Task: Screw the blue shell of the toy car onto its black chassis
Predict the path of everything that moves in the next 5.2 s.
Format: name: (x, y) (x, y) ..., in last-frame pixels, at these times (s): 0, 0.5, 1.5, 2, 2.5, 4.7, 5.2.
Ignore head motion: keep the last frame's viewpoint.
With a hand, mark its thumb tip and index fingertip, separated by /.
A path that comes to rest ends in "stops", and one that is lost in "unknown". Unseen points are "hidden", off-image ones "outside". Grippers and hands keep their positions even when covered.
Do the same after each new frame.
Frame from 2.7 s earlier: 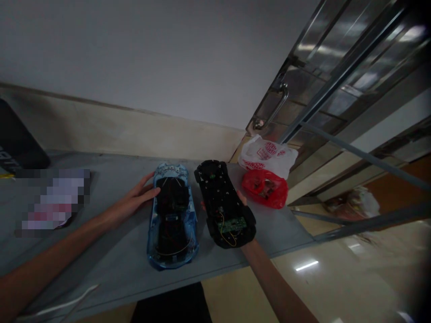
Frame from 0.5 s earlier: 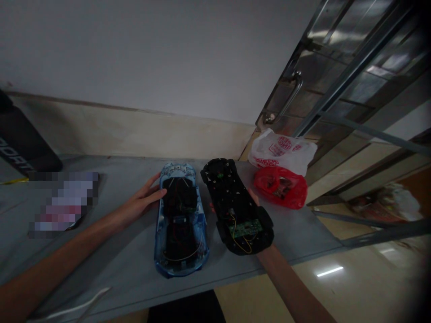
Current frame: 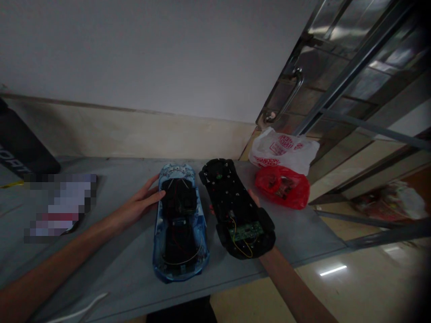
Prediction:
black toy car chassis: (236, 208) (238, 208) (238, 209) (236, 208) (236, 208) (242, 219) (246, 220)
right hand: (249, 190)/(223, 195) (249, 192)/(221, 197) (249, 191)/(221, 198) (249, 193)/(222, 199) (249, 192)/(221, 199) (255, 199)/(218, 212) unknown

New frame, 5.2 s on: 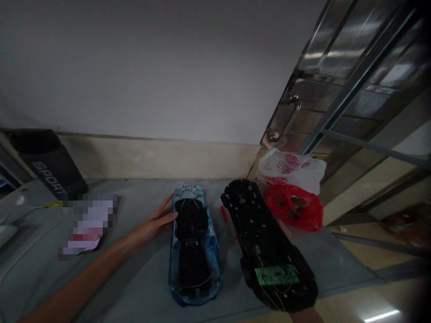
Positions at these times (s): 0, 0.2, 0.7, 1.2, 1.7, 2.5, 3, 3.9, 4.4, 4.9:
black toy car chassis: (259, 242) (260, 243) (197, 247) (194, 249) (195, 241) stops
blue toy car shell: (193, 243) (195, 241) (176, 240) (174, 249) (172, 242) (172, 239) stops

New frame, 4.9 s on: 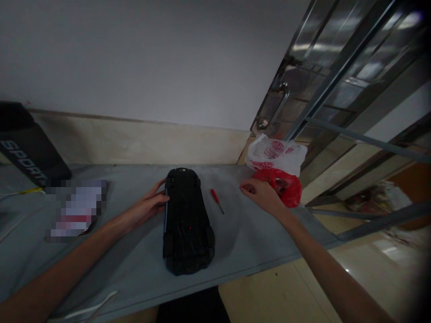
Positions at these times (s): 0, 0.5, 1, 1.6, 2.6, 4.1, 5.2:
black toy car chassis: (187, 220) (188, 220) (188, 219) (188, 224) (188, 223) (195, 208) (195, 210)
blue toy car shell: (166, 219) (166, 219) (167, 219) (167, 221) (165, 221) (174, 208) (174, 210)
small red screwdriver: (216, 199) (216, 199) hidden hidden hidden (215, 175) (212, 176)
left hand: (170, 197)/(170, 180) (170, 197)/(170, 179) (169, 198)/(171, 180) (169, 196)/(172, 180) (170, 201)/(170, 179) (180, 190)/(175, 173) (178, 191)/(173, 176)
right hand: (243, 189)/(240, 190) (240, 195)/(239, 196) (195, 204)/(195, 204) (170, 205)/(172, 206) (212, 194)/(208, 190) (218, 173)/(217, 167) (216, 174)/(215, 168)

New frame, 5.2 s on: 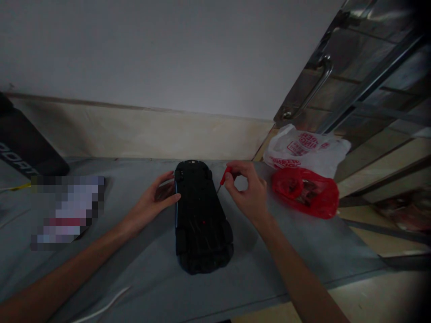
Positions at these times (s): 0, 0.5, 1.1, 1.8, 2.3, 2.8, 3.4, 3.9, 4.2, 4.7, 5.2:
small red screwdriver: (224, 178) (227, 176) (227, 176) (225, 178) (224, 180) (227, 182) stops
left hand: (181, 194)/(176, 174) (181, 199)/(186, 188) (183, 209)/(185, 188) (184, 209)/(188, 188) (183, 210)/(187, 188) (186, 211)/(189, 190) stops
right hand: (228, 176)/(228, 169) (227, 177)/(228, 168) (224, 178)/(218, 169) (219, 179)/(216, 169) (225, 177)/(216, 168) (229, 177)/(224, 175) (225, 178)/(218, 170) (227, 179)/(222, 176) (227, 179)/(222, 175) (227, 179)/(222, 171) (226, 177)/(224, 175)

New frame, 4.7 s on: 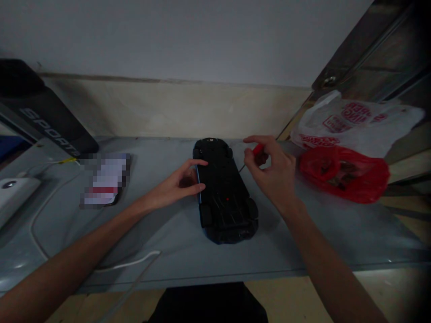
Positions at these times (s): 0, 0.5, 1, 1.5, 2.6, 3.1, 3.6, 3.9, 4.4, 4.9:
small red screwdriver: (254, 154) (252, 157) (252, 154) (249, 146) (203, 155) stops
right hand: (249, 153)/(244, 145) (249, 152)/(246, 149) (245, 152)/(242, 146) (247, 137)/(244, 138) (197, 162)/(195, 162) (196, 161)/(188, 155) (195, 162)/(186, 156) (195, 157)/(193, 156) (195, 162)/(183, 154) (194, 158)/(188, 156)

